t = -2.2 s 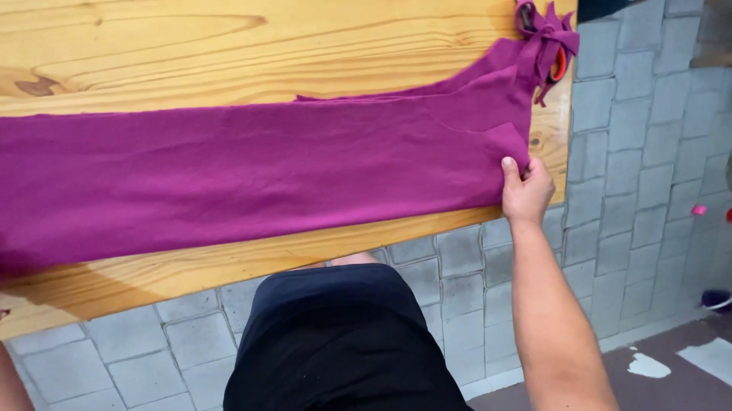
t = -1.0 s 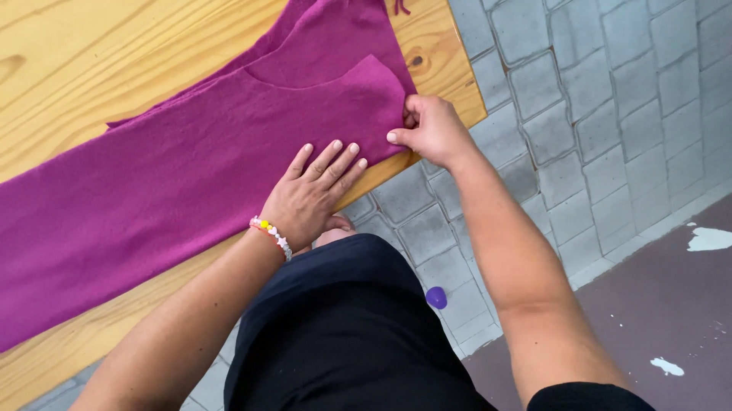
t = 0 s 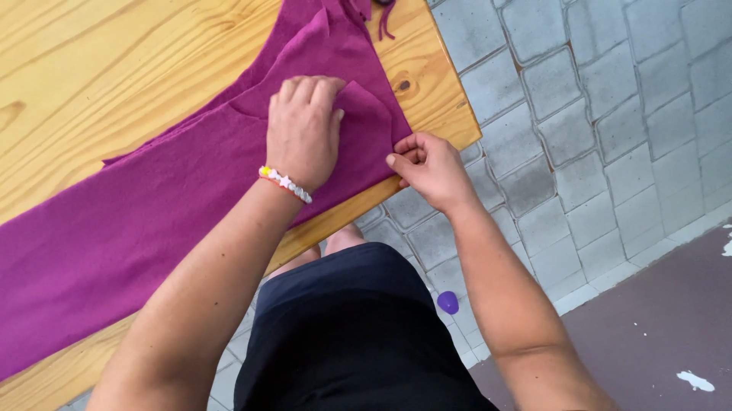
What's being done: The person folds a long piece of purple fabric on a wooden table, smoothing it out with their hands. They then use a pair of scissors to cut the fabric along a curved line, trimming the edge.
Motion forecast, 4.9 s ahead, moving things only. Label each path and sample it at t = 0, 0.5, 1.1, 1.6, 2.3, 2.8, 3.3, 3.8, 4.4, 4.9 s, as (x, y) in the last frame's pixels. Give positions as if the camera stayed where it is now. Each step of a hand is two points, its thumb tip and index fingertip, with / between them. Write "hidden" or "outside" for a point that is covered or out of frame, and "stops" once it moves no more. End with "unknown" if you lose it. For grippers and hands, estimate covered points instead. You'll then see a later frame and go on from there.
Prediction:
long purple fabric: (166, 200) (157, 200) (154, 197) (159, 231) (159, 231) (159, 231) (159, 231) (159, 231) (143, 262) outside
left hand: (339, 115)/(342, 88) (346, 132)/(343, 101) (355, 124)/(377, 77) (358, 185)/(371, 121) (379, 198)/(385, 113) (285, 215)/(237, 146) (244, 216)/(157, 166) (88, 225)/(13, 206) outside (30, 292)/outside
right hand: (394, 162)/(394, 152) (367, 128)/(389, 104) (370, 132)/(382, 118) (402, 132)/(399, 117) (408, 104)/(402, 97) (288, 165)/(283, 126) (235, 206)/(216, 150) (119, 223)/(105, 193) (40, 229)/(30, 196) (62, 287)/(18, 228)

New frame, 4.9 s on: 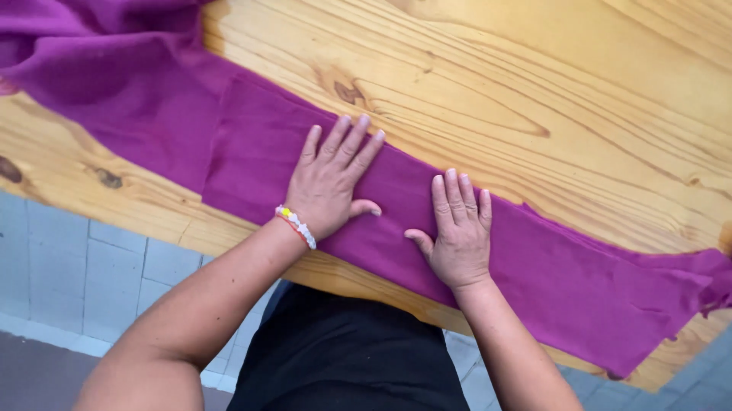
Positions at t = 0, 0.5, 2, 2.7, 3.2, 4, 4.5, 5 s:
long purple fabric: (355, 194) (321, 176) (281, 167) (295, 157) (267, 155) (213, 146) (231, 149) (261, 156)
left hand: (381, 215)/(381, 135) (261, 125)/(223, 101) (196, 166)/(194, 172) (233, 177)/(229, 173) (108, 100)/(148, 102) (99, 120)/(63, 120) (121, 164)/(94, 149) (249, 73)/(243, 62)
right hand: (401, 235)/(435, 179) (401, 234)/(435, 180) (286, 214)/(289, 169) (258, 179)/(249, 142) (228, 52)/(229, 37) (152, 38)/outside (223, 34)/(208, 17) (287, 123)/(290, 98)

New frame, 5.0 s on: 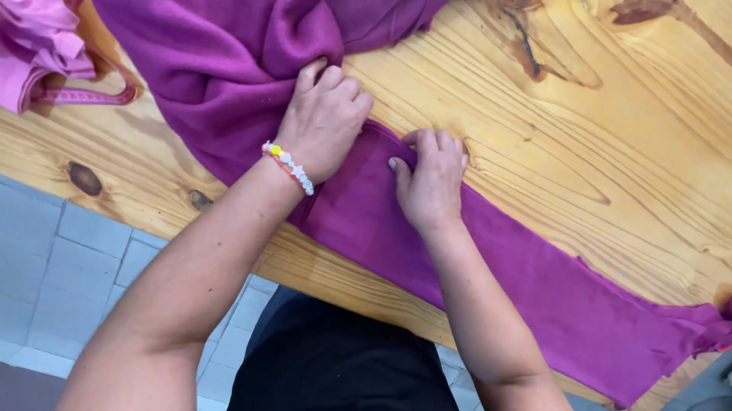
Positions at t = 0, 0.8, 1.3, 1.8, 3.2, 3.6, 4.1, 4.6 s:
long purple fabric: (366, 194) (384, 201) (376, 205) (378, 200) (388, 194) stops
left hand: (367, 116)/(363, 106) (388, 221)/(397, 138) (355, 146)/(351, 128) (362, 137)/(364, 137) (437, 229)/(454, 194) (390, 200)/(373, 126) (425, 243)/(437, 173) (467, 285)/(468, 207)
right hand: (392, 165)/(407, 146) (393, 230)/(445, 177) (398, 234)/(449, 185) (399, 233)/(449, 186) (422, 225)/(451, 186) (433, 219)/(454, 185) (434, 267)/(493, 222) (498, 304)/(564, 276)

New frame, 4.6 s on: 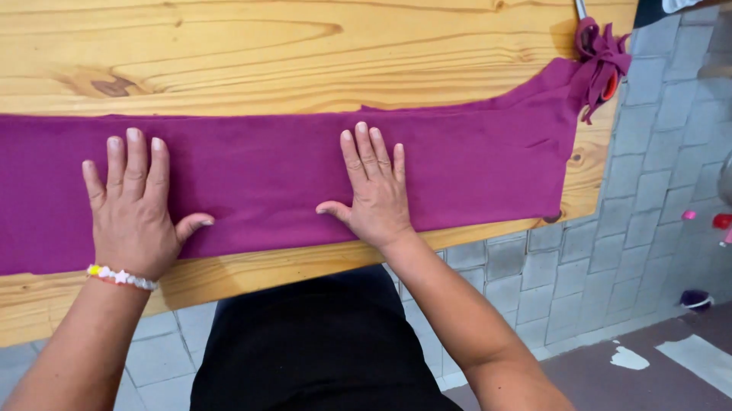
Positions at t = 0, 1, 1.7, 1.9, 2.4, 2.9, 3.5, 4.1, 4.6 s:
long purple fabric: (234, 185) (234, 185) (234, 185) (234, 185) (234, 185) (234, 185) (219, 139) (327, 181) (327, 181)
left hand: (214, 219)/(158, 142) (309, 256)/(304, 189) (340, 263)/(361, 213) (336, 281)/(359, 215) (207, 279)/(202, 221) (85, 266)/(91, 229) (40, 245)/(13, 256) (186, 238)/(109, 181) (166, 218)/(150, 201)
right hand: (313, 209)/(345, 138) (471, 193)/(518, 142) (385, 254)/(386, 188) (374, 268)/(372, 198) (331, 296)/(319, 230) (278, 288)/(253, 246) (254, 314)/(213, 255) (299, 234)/(301, 159) (457, 173)/(501, 109)

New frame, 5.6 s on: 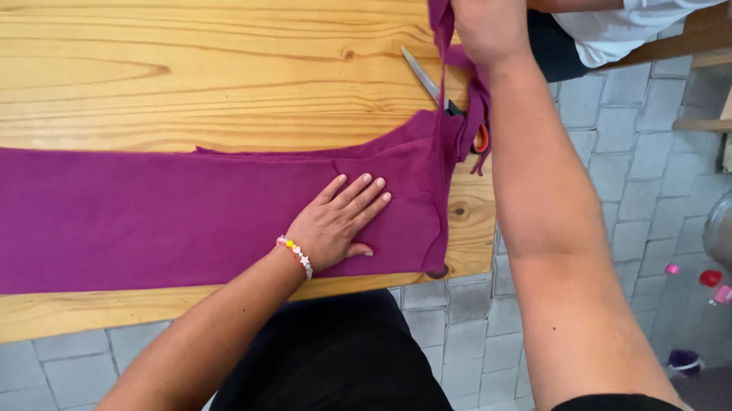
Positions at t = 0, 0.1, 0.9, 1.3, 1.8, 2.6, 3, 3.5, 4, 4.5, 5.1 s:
scissors with black and red handles: (451, 106) (451, 106) (447, 107) (495, 120) (578, 234) (419, 332) (402, 308) (397, 299) (400, 300) (403, 299) (401, 293)
left hand: (369, 255)/(389, 195) (369, 255)/(390, 196) (371, 254)/(388, 197) (372, 252)/(389, 199) (374, 259)/(402, 214) (380, 302)/(426, 263) (381, 301)/(421, 265) stops

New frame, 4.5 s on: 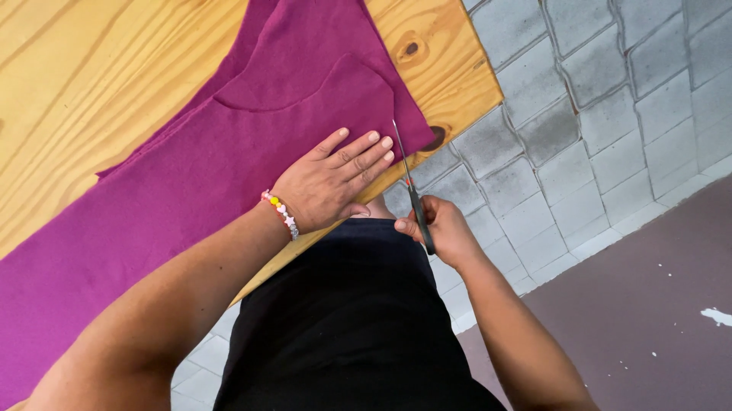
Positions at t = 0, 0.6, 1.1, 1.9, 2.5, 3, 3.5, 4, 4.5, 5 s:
scissors with black and red handles: (412, 190) (408, 184) (402, 178) (396, 172) (392, 167) (391, 169) (393, 161) (398, 170) (395, 159) (392, 156)
left hand: (370, 214)/(392, 156) (372, 215)/(392, 156) (373, 218)/(386, 149) (372, 210)/(384, 148) (350, 192)/(385, 154) (347, 191)/(383, 157) (348, 190)/(381, 160) (346, 166)/(378, 128) (367, 171)/(379, 103) (366, 172)/(379, 105)
right hand: (392, 223)/(410, 224) (386, 215)/(408, 225) (378, 209)/(399, 219) (359, 197)/(388, 210) (358, 195)/(382, 215) (359, 193)/(381, 214) (361, 188)/(384, 212) (372, 195)/(387, 211) (361, 187)/(385, 207) (360, 185)/(383, 208)

